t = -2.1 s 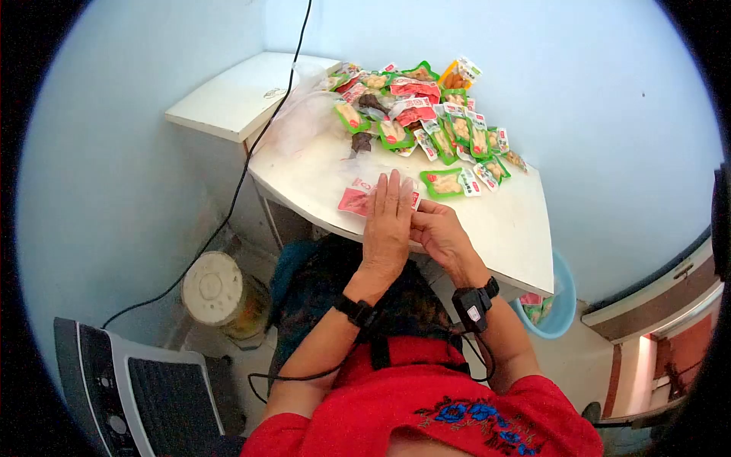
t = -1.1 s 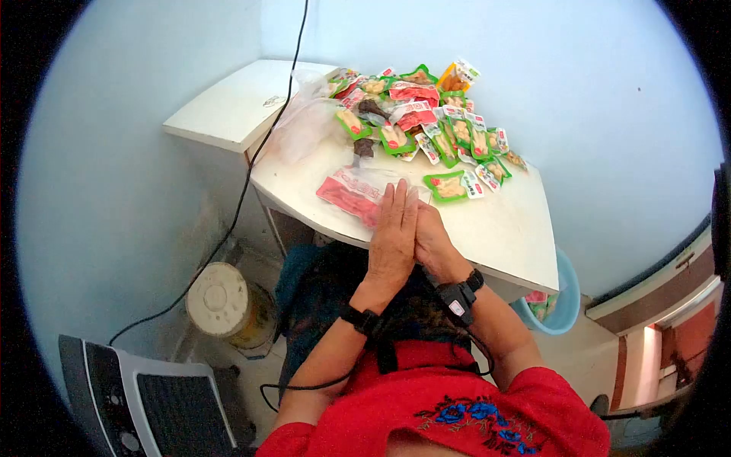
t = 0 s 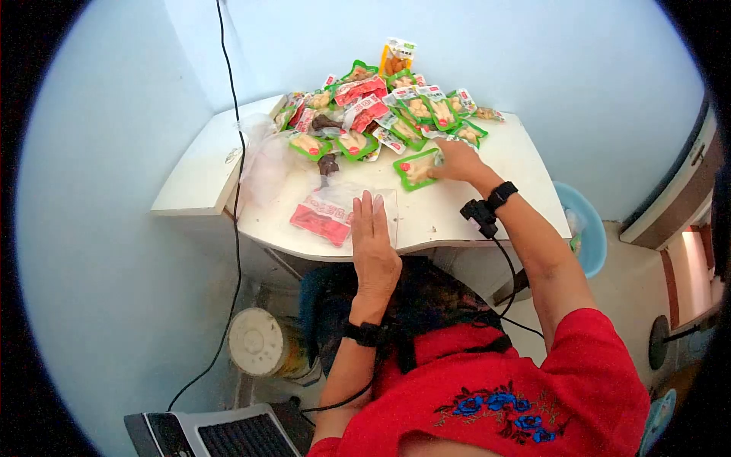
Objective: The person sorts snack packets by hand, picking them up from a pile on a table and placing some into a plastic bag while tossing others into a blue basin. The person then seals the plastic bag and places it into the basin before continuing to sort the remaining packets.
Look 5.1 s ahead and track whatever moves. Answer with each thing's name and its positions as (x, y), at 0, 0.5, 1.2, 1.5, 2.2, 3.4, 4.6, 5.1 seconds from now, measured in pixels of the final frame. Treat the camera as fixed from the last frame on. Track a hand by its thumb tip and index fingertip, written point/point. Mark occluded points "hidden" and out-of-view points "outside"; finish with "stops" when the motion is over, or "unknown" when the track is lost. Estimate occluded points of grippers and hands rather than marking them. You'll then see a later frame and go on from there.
light green chicken feet packet: (423, 168) (445, 180) (375, 208) (350, 195) (342, 197) stops
dark green snack packet: hidden hidden hidden hidden hidden hidden (474, 192) (456, 216)
left hand: (381, 235)/(378, 198) (378, 237)/(375, 198) (387, 229)/(386, 192) (392, 230)/(385, 195) (401, 229)/(385, 195) (389, 240)/(392, 202) (394, 238)/(396, 198) (397, 234)/(394, 193)
right hand: (429, 175)/(437, 147) (453, 177)/(454, 167) (400, 210)/(387, 199) (374, 197)/(363, 193) (373, 197)/(363, 201) (419, 121)/(422, 120) (479, 201)/(494, 192) (469, 211)/(466, 205)

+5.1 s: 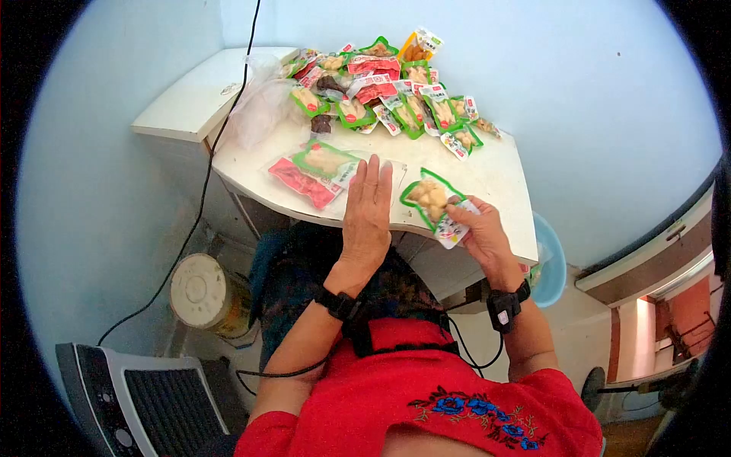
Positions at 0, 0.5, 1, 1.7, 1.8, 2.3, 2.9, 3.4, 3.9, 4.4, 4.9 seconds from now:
dark green snack packet: (439, 206) (359, 175) (308, 175) (303, 171) stops
light green chicken feet packet: (441, 110) (441, 110) (441, 110) (441, 110) (441, 110) (441, 110) (441, 110) (436, 111) (435, 119) (435, 179) (436, 177)
dark green snack packet: (461, 141) (461, 141) (461, 141) (461, 141) (461, 141) (461, 141) (465, 139) (476, 147) stops
left hand: (375, 207)/(387, 164) (381, 210)/(391, 170) (370, 216)/(376, 167) (372, 225)/(379, 175) (372, 224)/(381, 174) (370, 218)/(382, 174) (373, 213)/(386, 173) (365, 215)/(381, 177) (364, 212)/(373, 177) (369, 219)/(377, 183) (373, 221)/(379, 195)
right hand: (453, 205)/(450, 199) (387, 188)/(377, 180) (348, 188)/(336, 181) (358, 182)/(339, 184) (355, 182)/(336, 183) (426, 172)/(419, 180) (452, 147)/(472, 149) (445, 127)/(453, 111) (436, 123)/(436, 119) (454, 183)/(441, 173) (456, 181)/(442, 173)

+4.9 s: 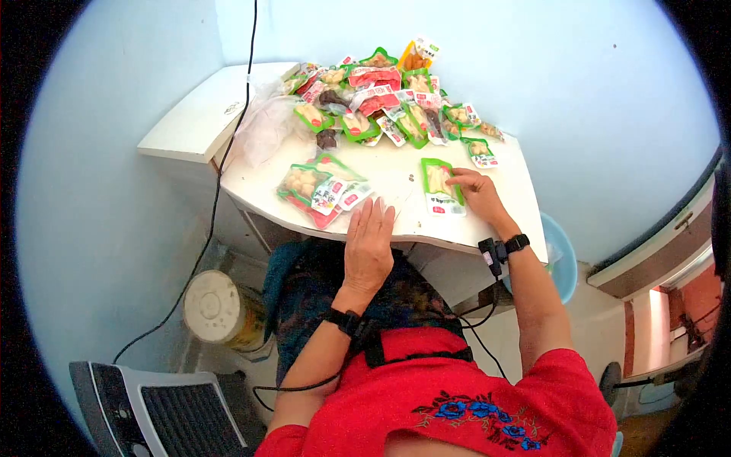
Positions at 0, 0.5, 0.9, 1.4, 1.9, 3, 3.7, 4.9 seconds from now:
clear zip plastic bag: (343, 194) (337, 194) (331, 195) (315, 199) (316, 201) (324, 196) (334, 197) (338, 191)
left hand: (384, 233)/(388, 208) (382, 234)/(387, 214) (381, 238)/(383, 215) (384, 241)/(383, 215) (387, 244)/(383, 217) (391, 245)/(387, 225) (380, 241)/(388, 215) (377, 242)/(391, 212)
right hand: (462, 189)/(448, 181) (458, 152)/(453, 149) (385, 135)/(389, 136) (309, 210)/(316, 183) (305, 205)/(318, 184) (312, 203)/(325, 188) (340, 199)/(345, 189) (416, 62)/(422, 53)

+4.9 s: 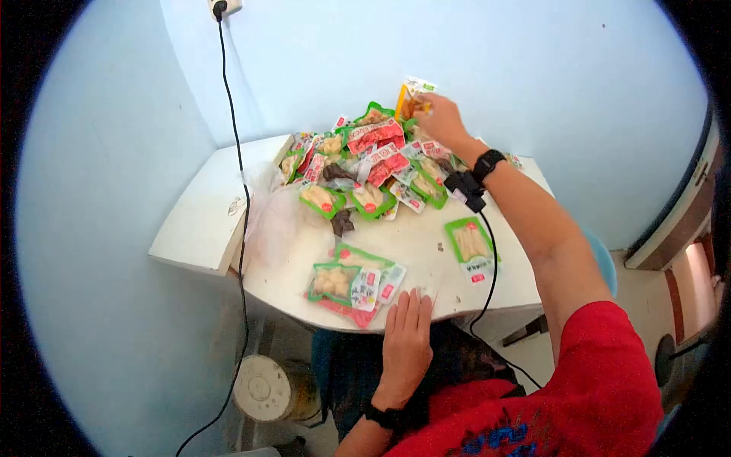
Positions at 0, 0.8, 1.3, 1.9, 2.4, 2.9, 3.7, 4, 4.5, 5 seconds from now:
clear zip plastic bag: (368, 287) (371, 284) (372, 284) (370, 298) (362, 309) (371, 309) (382, 306) (390, 308) (394, 296) (386, 259)
red snack packet: (349, 312) (349, 312) (349, 312) (349, 312) (349, 312) (349, 312) (349, 312) (349, 312) (348, 302) (346, 290)
light green chicken feet packet: (371, 265) (371, 265) (371, 265) (371, 265) (371, 265) (371, 265) hidden hidden hidden (391, 267)
dark green snack packet: (344, 284) (344, 284) (344, 284) (344, 284) (344, 284) (344, 284) (344, 284) (344, 284) (328, 288) hidden
yellow snack packet: (413, 99) (411, 100) (398, 106) (479, 217) (468, 299) (391, 295) (368, 268) (379, 282) (382, 275) (430, 272)
left hand: (417, 329)/(426, 298) (419, 326)/(424, 297) (417, 327)/(427, 297) (415, 318)/(419, 285) (417, 323)/(418, 287) (437, 335)/(438, 301) (433, 347)/(439, 315) (412, 356)/(409, 327) (384, 317)/(387, 295) (304, 239)/(321, 226)
right hand: (415, 113)/(418, 99) (416, 94)/(429, 83) (409, 106)/(414, 99) (506, 221)/(499, 209) (495, 306)/(482, 288) (436, 307)/(419, 291) (398, 273)/(391, 274) (419, 313)/(409, 306) (447, 300)/(450, 258) (419, 200)/(419, 194)

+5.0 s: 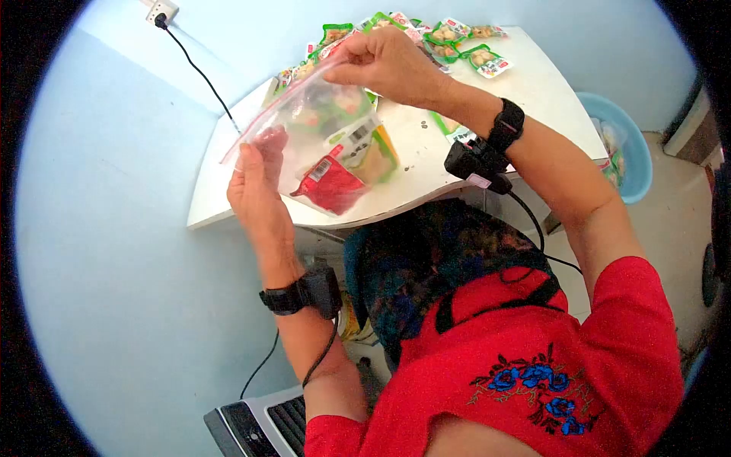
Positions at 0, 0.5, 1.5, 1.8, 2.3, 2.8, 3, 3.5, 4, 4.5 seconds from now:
clear zip plastic bag: (323, 139) (356, 143) (359, 138) (364, 138) (376, 147) (396, 164) (386, 172) (395, 183) (389, 168) (398, 169)
red snack packet: (330, 186) (364, 190) (368, 185) (370, 186) (376, 192) (377, 222) (379, 223) (381, 213) (386, 186) (382, 185)
light green chicken feet packet: (368, 154) (409, 161) (409, 157) (411, 157) (414, 163) (421, 182) (421, 174) (420, 157) (420, 144) (426, 153)
left hand: (244, 145)/(266, 133) (264, 143)/(279, 132) (265, 145)/(274, 137) (290, 132)/(264, 113) (342, 121)/(332, 116) (359, 157)/(355, 157) (358, 146)/(356, 152) (385, 161)/(385, 159) (361, 156)/(383, 158) (386, 198)/(379, 175)
right hand: (325, 78)/(336, 75) (363, 68)/(361, 75) (381, 63)/(381, 72) (382, 65)/(381, 71) (392, 79)/(393, 82) (427, 202)/(414, 178) (429, 204)/(419, 189) (429, 184)/(416, 121) (416, 163)/(412, 152) (428, 146)/(420, 149)

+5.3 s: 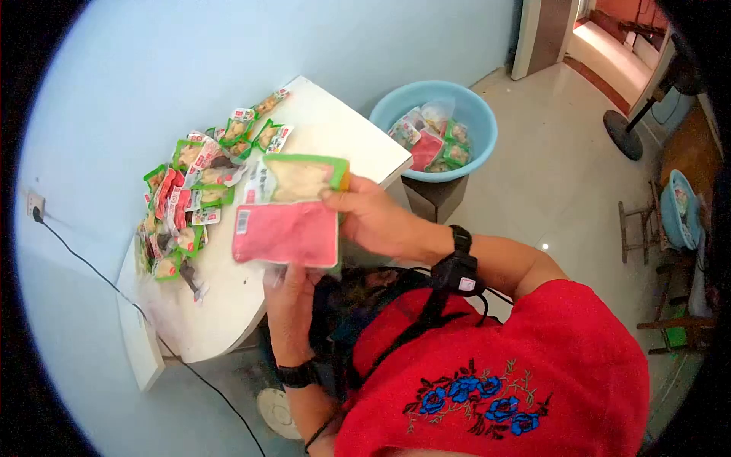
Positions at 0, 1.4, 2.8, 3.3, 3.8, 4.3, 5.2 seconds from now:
clear zip plastic bag: (290, 214) (454, 112) (439, 118) (434, 116) (434, 116) hidden hidden
left hand: (296, 254)/(294, 232) (246, 258)/(248, 253) (247, 259)/(249, 254) (247, 258)/(247, 253) (247, 259)/(245, 253) (207, 289)/(203, 281) (201, 309)/(199, 303)
right hand: (321, 193)/(303, 175) (463, 117)/(460, 120) (438, 118)/(451, 118) (439, 111)/(454, 110) (405, 58)/(406, 59) (183, 213)/(189, 205) (151, 296)/(142, 285)

